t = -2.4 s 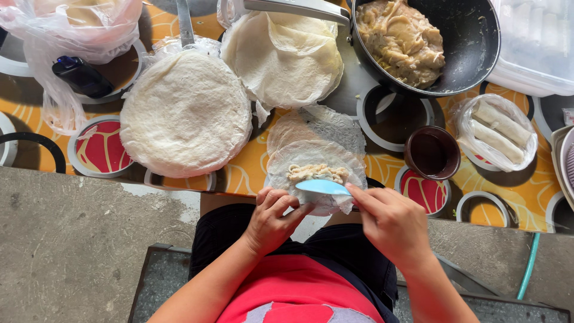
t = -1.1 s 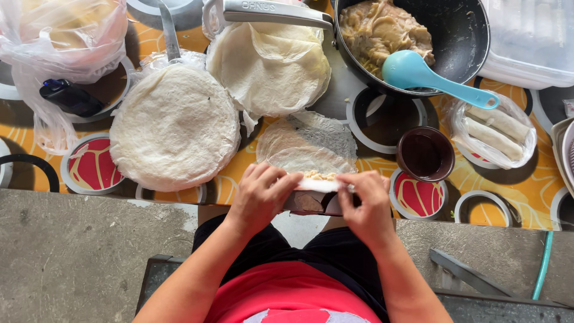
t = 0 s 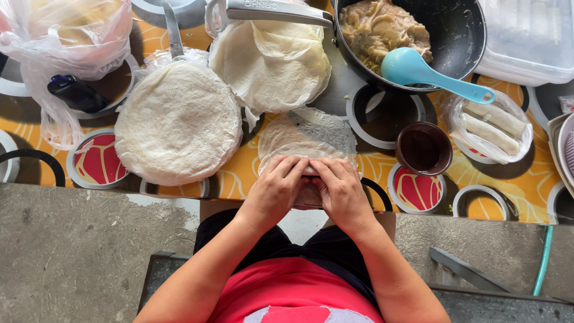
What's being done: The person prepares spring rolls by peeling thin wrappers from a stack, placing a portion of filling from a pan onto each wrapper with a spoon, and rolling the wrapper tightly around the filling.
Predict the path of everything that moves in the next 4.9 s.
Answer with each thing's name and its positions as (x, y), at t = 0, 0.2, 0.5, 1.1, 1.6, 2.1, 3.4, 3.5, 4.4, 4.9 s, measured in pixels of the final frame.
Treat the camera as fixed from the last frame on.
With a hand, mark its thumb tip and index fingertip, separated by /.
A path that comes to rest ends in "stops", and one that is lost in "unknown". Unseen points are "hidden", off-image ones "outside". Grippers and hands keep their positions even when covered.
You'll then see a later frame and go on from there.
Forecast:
spring roll wrapper with filling: (309, 168) (309, 166) (310, 158) (305, 152) (307, 152) (314, 151) (327, 178) (326, 177) (319, 178) (314, 174)
left hand: (302, 181)/(306, 158) (300, 178)/(307, 159) (299, 167)/(305, 152) (296, 148)/(298, 137) (266, 155)/(264, 150) (279, 164)/(291, 146) (293, 191)/(302, 170) (293, 192)/(302, 170) (292, 195)/(300, 174) (285, 189)/(298, 169)
right hand: (317, 180)/(314, 160) (315, 180)/(312, 159) (323, 165)/(317, 150) (314, 157)/(305, 145) (299, 165)/(279, 150) (334, 167)/(331, 149) (350, 187)/(353, 182) (350, 183)/(354, 180) (343, 190)/(340, 163) (352, 185)/(332, 171)

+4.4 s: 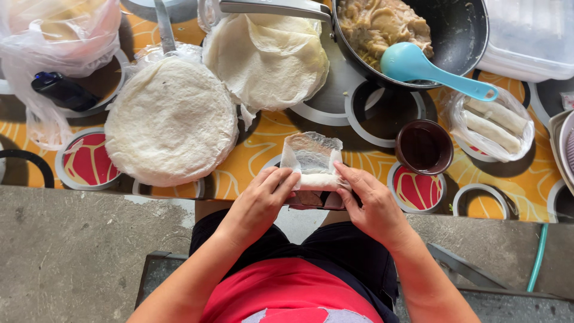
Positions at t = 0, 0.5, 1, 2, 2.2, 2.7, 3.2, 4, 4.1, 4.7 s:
spring roll wrapper with filling: (316, 178) (310, 174) (310, 164) (314, 185) (314, 184) (308, 183) (292, 173) (314, 172) (317, 168) (319, 163)
left hand: (288, 195)/(296, 174) (280, 189)/(294, 169) (278, 164)/(291, 157) (328, 219)/(330, 185) (327, 218)/(330, 185) (327, 217)/(330, 185) (325, 216)/(313, 191) (286, 172)/(299, 160) (287, 166)/(299, 156) (298, 175)/(311, 158)
right hand: (340, 190)/(336, 162) (349, 185)/(329, 171) (340, 162)/(325, 153) (386, 164)/(401, 141) (387, 166)/(406, 140) (328, 206)/(331, 160) (302, 201)/(292, 148) (342, 179)/(342, 172) (344, 172)/(342, 166) (331, 176)/(330, 160)

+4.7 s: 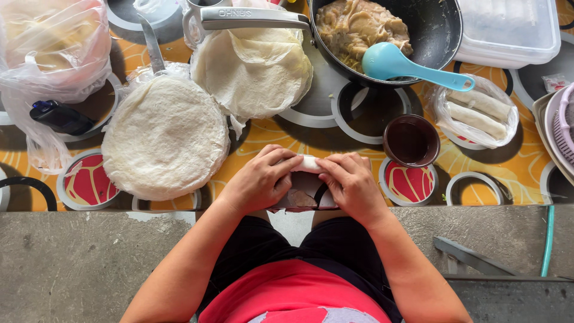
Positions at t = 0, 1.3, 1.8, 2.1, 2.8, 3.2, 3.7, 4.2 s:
spring roll wrapper with filling: (309, 164) (317, 143) (509, 70) (467, 98) (469, 90) (475, 91) (486, 94) (496, 96)
left hand: (289, 177)/(301, 159) (307, 150)/(313, 137) (293, 164)/(292, 143) (293, 164)/(291, 147) (317, 164)/(316, 143) (453, 132)/(468, 122) (445, 100)/(456, 89) (458, 107)/(469, 94)
right hand: (321, 175)/(319, 160) (327, 151)/(321, 137) (526, 79)/(534, 61) (475, 105)/(470, 91) (478, 104)/(478, 82) (485, 116)/(487, 106) (488, 117)/(493, 105) (497, 120)/(499, 111)

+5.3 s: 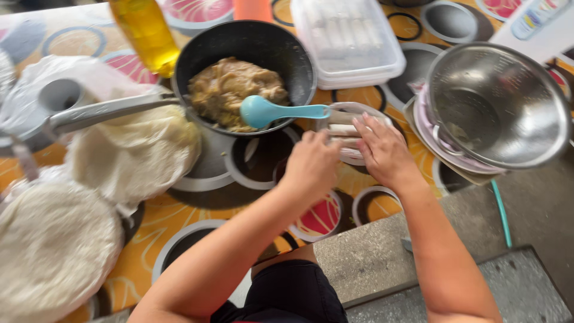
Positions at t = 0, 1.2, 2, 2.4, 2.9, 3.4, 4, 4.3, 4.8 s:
spring roll wrapper with filling: (345, 131) hidden hidden hidden hidden (337, 144) stops
thin round empty wrapper: (52, 247) (52, 247) (39, 244) (61, 224) (110, 166) (172, 207) (204, 304) (190, 197) (195, 226)
left hand: (331, 166)/(340, 146) outside outside outside (56, 277)/(14, 258) (85, 311)/(41, 268) (151, 290)/(163, 274) (118, 216)/(125, 206) (165, 295)/(169, 274)
right hand: (363, 143)/(359, 125) (54, 298)/(35, 299) outside (26, 239)/(29, 238) (87, 151)/(86, 143) (119, 200)/(117, 177) (210, 276)/(215, 257) (229, 189)/(226, 175) (238, 261)/(226, 257)

